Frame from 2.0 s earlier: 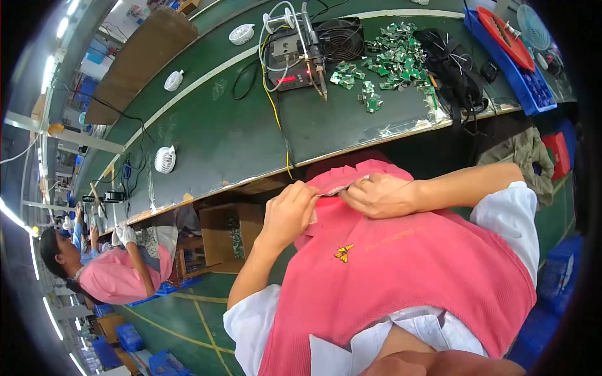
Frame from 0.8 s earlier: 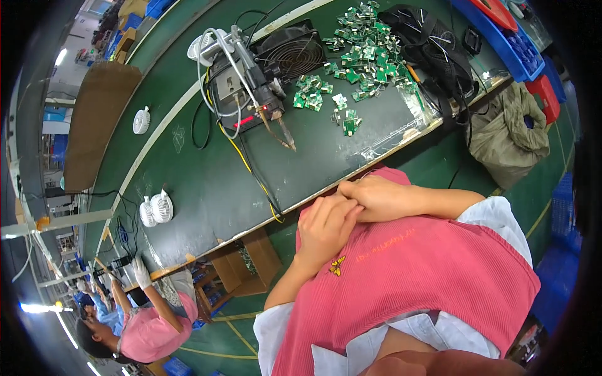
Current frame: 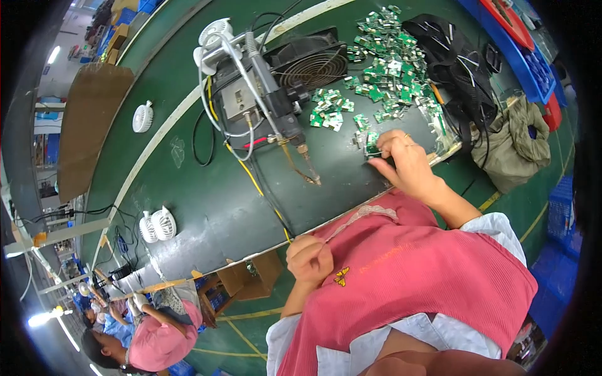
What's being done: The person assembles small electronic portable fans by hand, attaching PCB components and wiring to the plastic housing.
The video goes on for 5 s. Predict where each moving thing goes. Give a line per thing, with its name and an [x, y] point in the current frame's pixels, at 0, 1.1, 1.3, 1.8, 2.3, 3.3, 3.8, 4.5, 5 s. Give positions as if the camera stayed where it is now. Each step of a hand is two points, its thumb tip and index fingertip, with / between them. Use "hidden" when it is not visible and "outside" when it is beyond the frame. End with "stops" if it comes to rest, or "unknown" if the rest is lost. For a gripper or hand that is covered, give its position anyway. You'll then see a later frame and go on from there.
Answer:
white mini fan head: [164, 224] [186, 195] [202, 184] [222, 188] [220, 197] [267, 245] [317, 239] [346, 234] [352, 233]
small green circuit board: [373, 148] [359, 150] [355, 148] [355, 166] [354, 167] [350, 169] [339, 177] [336, 182] [332, 182]
left hand: [325, 243]/[316, 245] [197, 191]/[180, 186] [214, 181]/[194, 175] [220, 174]/[211, 165] [224, 176]/[221, 177] [240, 221]/[243, 223] [291, 211]/[293, 211] [318, 201]/[323, 203] [322, 198]/[329, 199]
right hand: [375, 163]/[387, 152] [364, 165]/[372, 155] [360, 159]/[367, 151] [361, 176]/[366, 165] [358, 179]/[364, 172] [348, 183]/[359, 170] [349, 176]/[354, 177] [347, 188]/[353, 184] [341, 189]/[353, 183]

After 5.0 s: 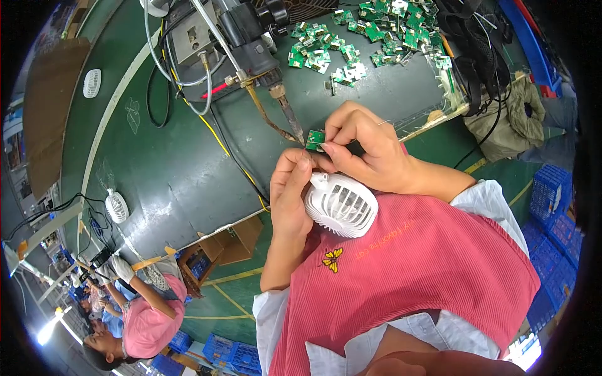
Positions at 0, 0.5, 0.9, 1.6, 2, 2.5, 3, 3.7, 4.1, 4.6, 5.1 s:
small green circuit board: [315, 140] [313, 140] [312, 139] [309, 142] [309, 141] [311, 142] [313, 144] [318, 149] [330, 159] [327, 160] [321, 152]
left hand: [301, 160]/[311, 161] [298, 155]/[307, 158] [297, 156]/[303, 160] [296, 159]/[301, 161] [294, 157]/[301, 161] [299, 156]/[302, 163] [296, 159]/[304, 164] [298, 158]/[302, 161] [307, 173]/[313, 166] [310, 172]/[309, 175] [306, 159]/[308, 161]
right hand: [326, 148]/[344, 142] [321, 152]/[340, 145] [320, 152]/[339, 144] [318, 153]/[336, 146] [317, 154]/[337, 144] [320, 153]/[337, 144] [324, 150]/[339, 144] [327, 152]/[340, 147] [336, 153]/[349, 151] [336, 160]/[350, 156] [329, 157]/[345, 153]

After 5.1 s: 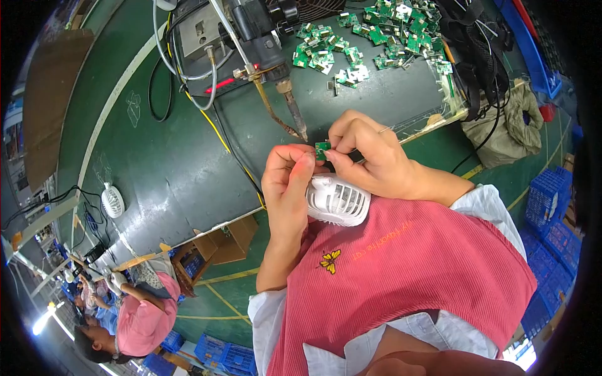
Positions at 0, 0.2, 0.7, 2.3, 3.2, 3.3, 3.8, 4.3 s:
white mini fan head: [337, 199] [337, 195] [335, 185] [336, 186] [54, 86] [58, 76] [97, 7] [97, 7]
small green circuit board: [323, 150] [321, 148] [316, 143] [320, 153] [91, 86] [92, 80] [103, 77] hidden
left hand: [308, 157]/[309, 159] [306, 154]/[307, 157] [301, 147]/[301, 154] [305, 159]/[300, 164] [95, 90]/[96, 91] [107, 77]/[98, 83] [130, 91]/[124, 91] [133, 78]/[121, 76]
right hand: [330, 156]/[346, 151] [329, 154]/[344, 147] [325, 149]/[339, 144] [331, 149]/[344, 146] [348, 96]/[345, 90] [349, 96]/[346, 90] [345, 102]/[349, 95] [338, 104]/[347, 94]

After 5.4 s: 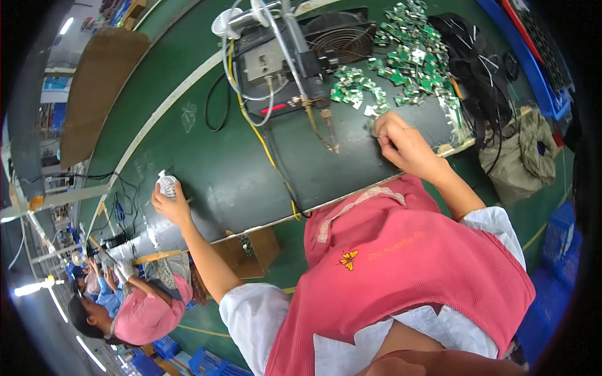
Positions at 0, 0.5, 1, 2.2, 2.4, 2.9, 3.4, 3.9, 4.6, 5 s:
white mini fan head: [167, 186] [224, 197] [240, 201] [236, 215] [247, 226] [330, 215] [342, 209] [351, 207] [354, 203] [354, 201]
small green circuit board: [374, 128] [370, 122] [350, 136] [342, 148] [342, 148] [358, 152] [354, 161] [350, 158] [346, 157] [344, 155]
left hand: [178, 182]/[158, 185] [231, 196]/[212, 193] [238, 187]/[229, 181] [227, 186]/[226, 188] [231, 201]/[228, 202] [319, 182]/[318, 185] [324, 173]/[327, 176] [332, 169]/[337, 172] [330, 167]/[333, 168] [330, 164]/[332, 167]
right hand: [386, 145]/[387, 140] [379, 131]/[390, 127] [354, 139]/[362, 129] [351, 153]/[356, 145] [353, 153]/[356, 145] [368, 152]/[378, 145] [363, 167]/[371, 162] [358, 170]/[365, 165] [352, 168]/[367, 162] [351, 166]/[364, 160]

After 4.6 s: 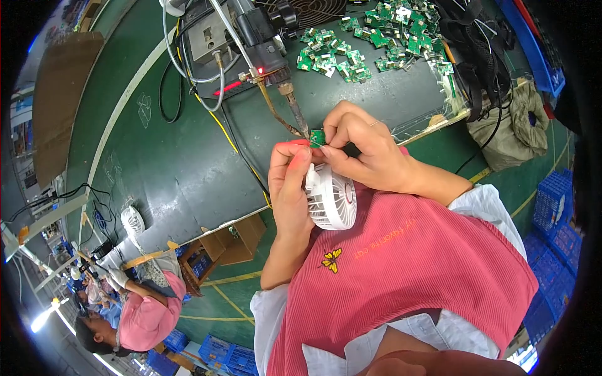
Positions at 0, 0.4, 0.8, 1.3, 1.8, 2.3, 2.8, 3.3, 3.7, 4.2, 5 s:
small green circuit board: [318, 138] [316, 136] [314, 137] [314, 135] [316, 137] [318, 139] [315, 137] [317, 137] [320, 140] [327, 141] [329, 147]
left hand: [300, 152]/[304, 152] [299, 148]/[303, 151] [297, 148]/[302, 151] [297, 147]/[304, 149] [300, 147]/[306, 154] [302, 148]/[309, 156] [297, 147]/[305, 151] [299, 147]/[304, 154] [303, 151]/[309, 156] [315, 155]/[322, 160] [310, 167]/[318, 160]
right hand: [327, 151]/[344, 144] [325, 148]/[340, 141] [323, 149]/[339, 140] [324, 149]/[338, 141] [324, 149]/[339, 144] [328, 153]/[341, 147] [324, 149]/[337, 144] [327, 153]/[339, 145] [329, 157]/[343, 148] [339, 146]/[349, 139] [341, 151]/[351, 146]

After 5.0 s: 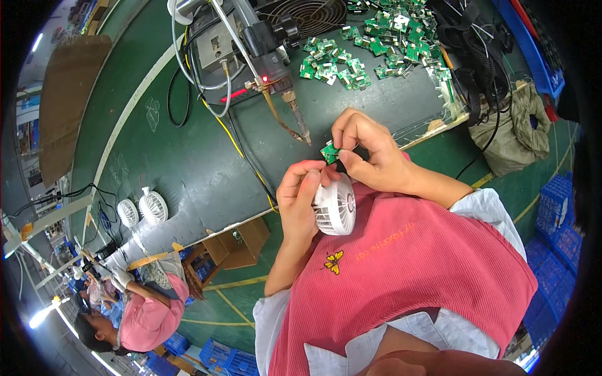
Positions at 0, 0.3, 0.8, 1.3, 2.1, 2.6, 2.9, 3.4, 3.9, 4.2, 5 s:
white mini fan head: [335, 204] [336, 205] [329, 202] [329, 198] [326, 192] [328, 194] [327, 194] [323, 211] [172, 145] [143, 91] [151, 47]
small green circuit board: [330, 152] [330, 155] [326, 154] [323, 150] [318, 142] [320, 145] [319, 145] [325, 160] [149, 131] [116, 84] [164, 68]
small green circuit board: hidden hidden hidden hidden hidden hidden hidden hidden hidden [344, 88] [343, 111]
left hand: [312, 171]/[320, 164] [316, 176]/[322, 174] [309, 162]/[312, 160] [307, 155]/[311, 155] [300, 148]/[304, 151] [305, 151]/[305, 152] [304, 151]/[304, 151] [309, 170]/[311, 169] [142, 144]/[143, 143] [120, 96]/[118, 96] [143, 163]/[132, 168]
right hand: [341, 156]/[351, 151] [344, 158]/[353, 150] [337, 164]/[347, 156] [334, 160]/[342, 152] [330, 153]/[336, 141] [330, 155]/[339, 147] [330, 154]/[338, 145] [339, 154]/[347, 150] [355, 96]/[362, 94] [346, 106]/[355, 100] [360, 97]/[371, 95]

